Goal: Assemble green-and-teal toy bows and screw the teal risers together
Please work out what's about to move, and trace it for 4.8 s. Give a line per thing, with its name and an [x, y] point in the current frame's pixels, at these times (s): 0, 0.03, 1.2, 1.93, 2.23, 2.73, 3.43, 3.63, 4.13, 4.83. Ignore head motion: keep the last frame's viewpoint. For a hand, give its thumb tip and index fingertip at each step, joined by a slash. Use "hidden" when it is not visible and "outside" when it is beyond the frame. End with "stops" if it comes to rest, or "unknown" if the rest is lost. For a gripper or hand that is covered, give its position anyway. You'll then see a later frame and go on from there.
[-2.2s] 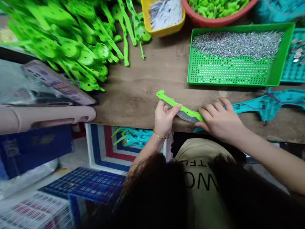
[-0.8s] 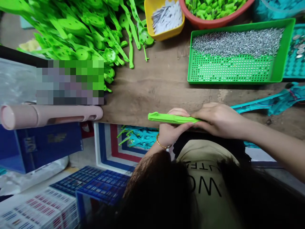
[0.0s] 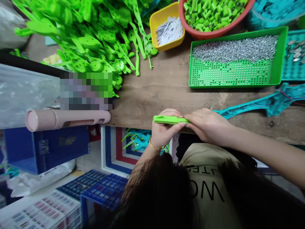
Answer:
green bow limb with clear insert: [175, 120] [175, 120] [178, 109] [193, 94] stops
teal bow riser half: [274, 103] [274, 103] [276, 97] [227, 109] [227, 109] [227, 109] [227, 109] [227, 109] [240, 110] [230, 105]
left hand: [186, 124]/[183, 118] [186, 124]/[183, 119] [208, 125]/[203, 125] [174, 120]/[168, 124] [253, 103]/[238, 100] outside unknown
right hand: [186, 125]/[183, 120] [186, 125]/[182, 121] [201, 123]/[196, 114] [272, 135]/[265, 133] [281, 134]/[283, 129] [291, 135]/[289, 138] outside outside outside outside

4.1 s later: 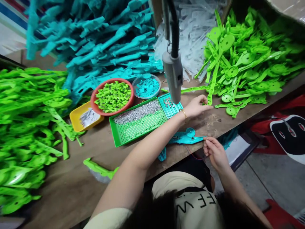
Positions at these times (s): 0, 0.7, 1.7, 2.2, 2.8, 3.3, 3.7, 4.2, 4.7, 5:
teal bow riser half: [167, 145] [156, 146] stops
green bow limb half: [206, 101] [198, 122] [197, 122] [197, 121] [200, 118] [200, 117] [198, 120] stops
thin red wire: hidden hidden [198, 127] [202, 121] [200, 117] [200, 119] [196, 122] stops
left hand: [214, 107]/[209, 105] [194, 141]/[194, 129] [197, 127]/[197, 129] [199, 121]/[199, 123] [199, 123]/[200, 123] [197, 123]/[199, 120] [199, 128]/[197, 120] [196, 124]/[199, 122] [195, 125]/[195, 114] [195, 126]/[198, 116]
right hand: [206, 141]/[204, 139] [207, 142]/[205, 140] [200, 131]/[199, 124] [207, 120]/[206, 119] [203, 114]/[201, 113] [203, 119]/[199, 115] [202, 123]/[196, 119] [200, 126]/[196, 123] [202, 126]/[197, 121] [199, 126]/[197, 125]

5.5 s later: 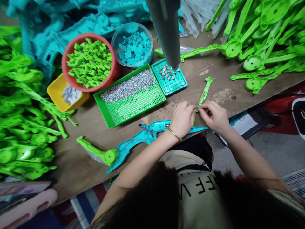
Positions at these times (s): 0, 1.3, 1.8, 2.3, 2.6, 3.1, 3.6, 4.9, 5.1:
left hand: [195, 110]/[196, 109] [199, 111]/[200, 111] [199, 112]/[199, 111] [198, 115]/[199, 112] [198, 115]/[198, 112] [197, 117]/[199, 114] [196, 117]/[199, 116] [196, 115]/[200, 109] [196, 116]/[201, 109]
right hand: [200, 110]/[198, 110] [204, 105]/[202, 106] [203, 113]/[200, 111] [203, 112]/[202, 113] [202, 111]/[202, 112] [201, 111]/[202, 114] [200, 109]/[198, 106] [205, 107]/[201, 105] [204, 107]/[200, 106]

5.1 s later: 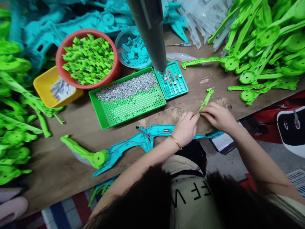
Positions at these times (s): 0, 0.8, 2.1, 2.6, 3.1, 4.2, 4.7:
thin red wire: [199, 113] [202, 110] [199, 114] [198, 115] [201, 109] [197, 116] [194, 120]
left hand: [195, 122]/[199, 115] [196, 122]/[201, 112] [195, 125]/[192, 122] [196, 126]/[194, 123] [196, 123]/[200, 112] [191, 125]/[190, 126] [191, 127]/[193, 124]
right hand: [203, 114]/[199, 113] [205, 112]/[202, 109] [208, 113]/[202, 109] [203, 116]/[198, 112] [205, 112]/[203, 108] [203, 114]/[200, 112] [197, 123]/[195, 121]

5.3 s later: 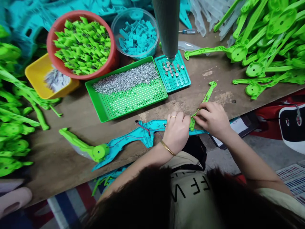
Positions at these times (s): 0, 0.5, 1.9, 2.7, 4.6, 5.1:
green bow limb half: [204, 102] [204, 103] [197, 107] [196, 105] [181, 115] [193, 105]
clear plastic limb insert: hidden hidden hidden hidden [244, 65] [197, 101]
thin red wire: [193, 118] [189, 120] [171, 121] [172, 121] [150, 123] [150, 123]
left hand: [187, 121]/[188, 121] [182, 128]/[184, 125] [163, 124]/[168, 123] [165, 123]/[170, 126] [174, 140]/[186, 132] [191, 116]/[189, 114]
right hand: [194, 117]/[198, 115] [195, 117]/[197, 115] [176, 128]/[174, 123] [172, 131]/[174, 127] [241, 86]/[246, 73] [196, 108]/[197, 108]

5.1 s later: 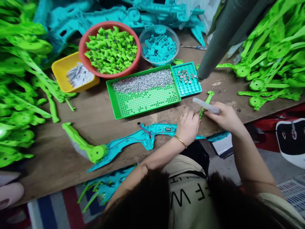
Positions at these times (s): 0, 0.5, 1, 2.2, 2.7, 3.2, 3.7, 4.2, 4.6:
green bow limb half: [203, 109] [203, 107] [205, 106] [204, 108] [202, 111] [200, 115] stops
clear plastic limb insert: [207, 106] [201, 106] [198, 109] [203, 101] [230, 98] [212, 115] [208, 115] [206, 114] [205, 115]
left hand: [200, 120]/[198, 118] [199, 120]/[201, 115] [199, 119]/[201, 116] [200, 119]/[202, 114] [198, 123]/[201, 112] [198, 138]/[191, 123] [199, 143]/[191, 122] [199, 143]/[192, 123] [197, 141]/[197, 127]
right hand: [205, 113]/[206, 113] [205, 111]/[205, 111] [205, 112]/[204, 113] [208, 107]/[207, 104] [227, 101]/[228, 102] [211, 115]/[213, 114] [208, 114]/[211, 114] [204, 115]/[208, 115] [211, 98]/[215, 96]

